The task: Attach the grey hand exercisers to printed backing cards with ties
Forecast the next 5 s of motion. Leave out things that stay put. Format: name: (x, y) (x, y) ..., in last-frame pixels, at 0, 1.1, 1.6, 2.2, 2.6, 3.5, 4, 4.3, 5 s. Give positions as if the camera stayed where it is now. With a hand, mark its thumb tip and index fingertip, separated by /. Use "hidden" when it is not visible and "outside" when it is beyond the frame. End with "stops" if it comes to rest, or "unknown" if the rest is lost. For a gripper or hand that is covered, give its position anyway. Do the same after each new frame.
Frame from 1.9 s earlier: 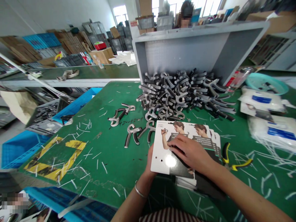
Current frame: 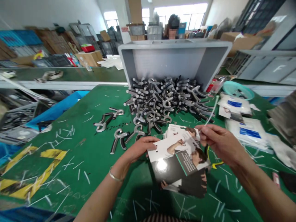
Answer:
printed backing card: (177, 159) (167, 160) (168, 161) (167, 163) (167, 162) (169, 169) (168, 168) (168, 168) (177, 147)
white zip tie: (211, 115) (165, 136) (170, 134) (169, 139) (167, 141) (160, 151) (159, 152) (159, 152) (167, 162)
left hand: (158, 148)/(162, 144) (161, 143)/(162, 145) (144, 145)/(145, 143) (158, 152)/(156, 146) (158, 154)/(157, 151) (158, 158)/(157, 149) (159, 159)/(159, 152) (152, 154)/(150, 148) (161, 159)/(156, 152)
right hand: (201, 129)/(197, 130) (163, 140)/(158, 141) (165, 138)/(164, 140) (165, 141)/(163, 142) (162, 145)/(160, 146) (165, 148)/(160, 150) (160, 152)/(158, 151) (160, 155)/(159, 154) (204, 120)/(202, 117)

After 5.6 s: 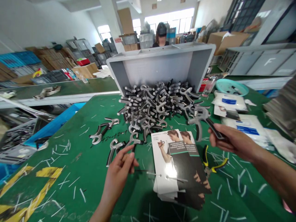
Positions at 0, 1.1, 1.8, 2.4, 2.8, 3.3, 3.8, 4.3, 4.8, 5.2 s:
grey hand exerciser: (203, 121) (172, 159) (170, 163) (171, 164) (170, 165) (170, 165) (169, 159) (169, 164) stops
white zip tie: (166, 177) (166, 177) (166, 177) (166, 177) (166, 177) (166, 177) (163, 189) (160, 201) (155, 198) (163, 187)
white zip tie: (172, 154) hidden (166, 148) (172, 153) (171, 153) (171, 156) (169, 159) (170, 161) hidden hidden
left hand: (135, 154)/(135, 146) (161, 163)/(162, 156) (158, 146)/(163, 141) (171, 155)/(173, 156) (171, 156)/(172, 157) (171, 159)/(174, 160) (179, 180)/(183, 182) (164, 188)/(161, 180) (156, 182)/(161, 178) (165, 178)/(166, 177)
right hand: (213, 125)/(206, 134) (182, 161)/(180, 155) (180, 173)/(175, 170) (175, 159)/(176, 163) (173, 164)/(174, 169) (173, 162)/(173, 166) (174, 157)/(169, 154) (175, 190)/(177, 190) (168, 187)/(168, 192) (173, 178)/(174, 181)

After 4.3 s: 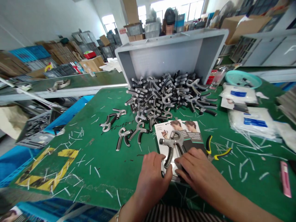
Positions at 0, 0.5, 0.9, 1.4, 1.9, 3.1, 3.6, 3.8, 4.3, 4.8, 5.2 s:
printed backing card: (175, 147) (175, 147) (175, 147) (175, 147) (175, 147) (175, 147) (171, 149) (170, 150) (167, 139) (168, 137) (170, 138)
grey hand exerciser: (174, 147) (173, 146) (173, 146) (173, 146) (173, 146) (169, 145) (168, 148) (166, 151) (166, 140) (169, 141) (171, 141)
yellow and black pliers: (216, 151) (216, 151) (216, 151) (216, 151) (216, 151) (216, 151) (216, 151) (211, 148) (220, 163) (210, 166) (207, 159)
white zip tie: (166, 169) (165, 162) (172, 157) (173, 158) (169, 161) (169, 161) (159, 159) (155, 161) (161, 155) (163, 159) (164, 160)
white zip tie: (175, 144) hidden hidden hidden hidden hidden hidden hidden (170, 138) (173, 145) (174, 147)
left hand: (168, 166)/(166, 160) (162, 160)/(167, 157) (170, 158)/(170, 157) (171, 159)/(172, 158) (168, 162)/(169, 166) (165, 164)/(167, 155) (161, 142)/(163, 140) (162, 146)/(162, 147) (158, 137)/(158, 137) (161, 138)/(162, 139) (162, 139)/(162, 140)
right hand: (179, 168)/(180, 168) (173, 164)/(172, 168) (177, 157)/(178, 160) (176, 158)/(179, 161) (170, 162)/(171, 161) (175, 169)/(173, 173) (221, 158)/(206, 142) (212, 150)/(209, 144) (221, 170)/(206, 164) (208, 175)/(200, 173) (201, 164)/(197, 171)

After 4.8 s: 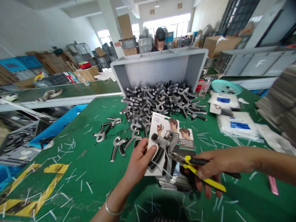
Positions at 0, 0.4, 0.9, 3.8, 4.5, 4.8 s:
printed backing card: (163, 144) (164, 144) (163, 150) (90, 178) stops
grey hand exerciser: (164, 147) (166, 148) (163, 149) hidden (86, 182) (86, 182)
yellow and black pliers: (199, 169) (197, 161) (184, 157) (206, 153) stops
printed backing card: hidden hidden hidden (174, 157) (170, 150) (175, 156)
white zip tie: hidden hidden hidden (222, 144) (226, 145) (224, 135)
left hand: (156, 146)/(157, 146) (157, 147)/(157, 147) (159, 147)/(159, 141) (118, 149)/(117, 146) (161, 145)/(160, 141) (163, 149)/(162, 145)
right hand: (200, 179)/(194, 178) (193, 169)/(190, 175) (186, 164)/(186, 164) (227, 145)/(226, 145) (228, 145)/(229, 147) (223, 137)/(225, 137)

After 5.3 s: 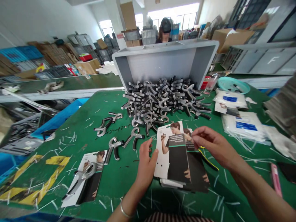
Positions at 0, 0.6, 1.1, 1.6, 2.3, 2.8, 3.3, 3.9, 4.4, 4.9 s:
printed backing card: (172, 150) (146, 152) (147, 157) (152, 151) (146, 134) (175, 157) (156, 154) (156, 152) stops
white zip tie: (186, 139) (167, 148) (170, 149) (172, 148) (205, 131) (189, 132) (163, 135) (163, 142) (169, 139) (169, 149)
left hand: (156, 149)/(154, 141) (156, 154)/(158, 151) (140, 152)/(136, 149) (156, 154)/(153, 144) (138, 162)/(140, 152) (160, 159)/(157, 160) (140, 159)/(140, 163) (148, 146)/(151, 144) (152, 149)/(151, 144) (153, 150)/(152, 143)
right hand: (199, 135)/(198, 133) (169, 167)/(162, 151) (171, 145)/(170, 148) (173, 145)/(170, 146) (199, 132)/(197, 135) (182, 136)/(182, 138) (159, 137)/(159, 139) (159, 142)/(158, 143) (162, 141)/(160, 142) (164, 146)/(159, 147)

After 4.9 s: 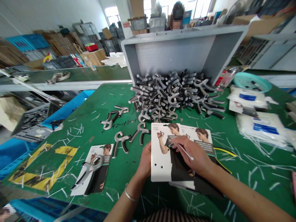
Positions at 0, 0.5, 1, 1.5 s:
printed backing card: (171, 152) (171, 157) (171, 160) (176, 162)
white zip tie: (183, 150) (172, 147) (177, 158) (180, 147)
left hand: (164, 149)/(162, 141) (163, 157)/(165, 147) (164, 166)/(166, 148) (164, 164)/(172, 155)
right hand: (177, 145)/(171, 146) (173, 145)/(171, 147) (178, 149)/(171, 155) (186, 138)/(174, 150)

